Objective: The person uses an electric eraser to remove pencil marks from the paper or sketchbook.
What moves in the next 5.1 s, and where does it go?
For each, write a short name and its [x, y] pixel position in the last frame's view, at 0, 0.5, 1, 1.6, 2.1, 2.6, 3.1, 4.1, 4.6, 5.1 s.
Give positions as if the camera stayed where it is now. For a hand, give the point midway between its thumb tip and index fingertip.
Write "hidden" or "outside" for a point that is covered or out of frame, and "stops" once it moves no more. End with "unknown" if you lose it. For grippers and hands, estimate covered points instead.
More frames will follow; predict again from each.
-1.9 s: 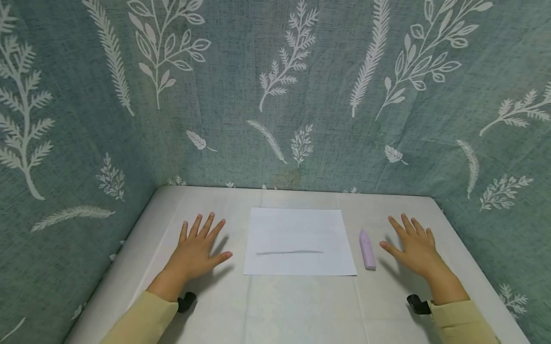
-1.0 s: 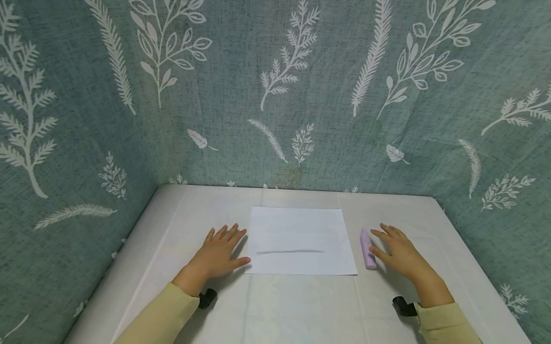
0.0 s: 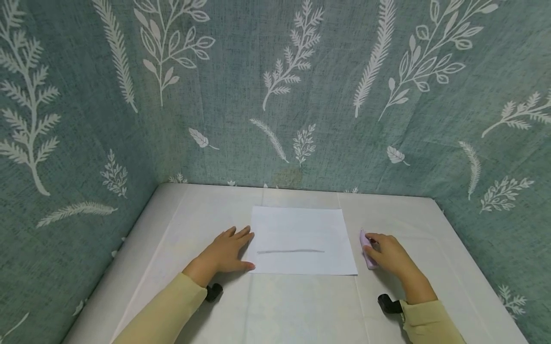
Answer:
lilac electric eraser: [368, 249] [365, 248] [363, 248] [363, 246] [360, 245] [356, 247] [350, 247] [344, 250] stops
right hand: [357, 241] [355, 243] [351, 245] [353, 243] [349, 241] [343, 243] [336, 244] [332, 248] stops

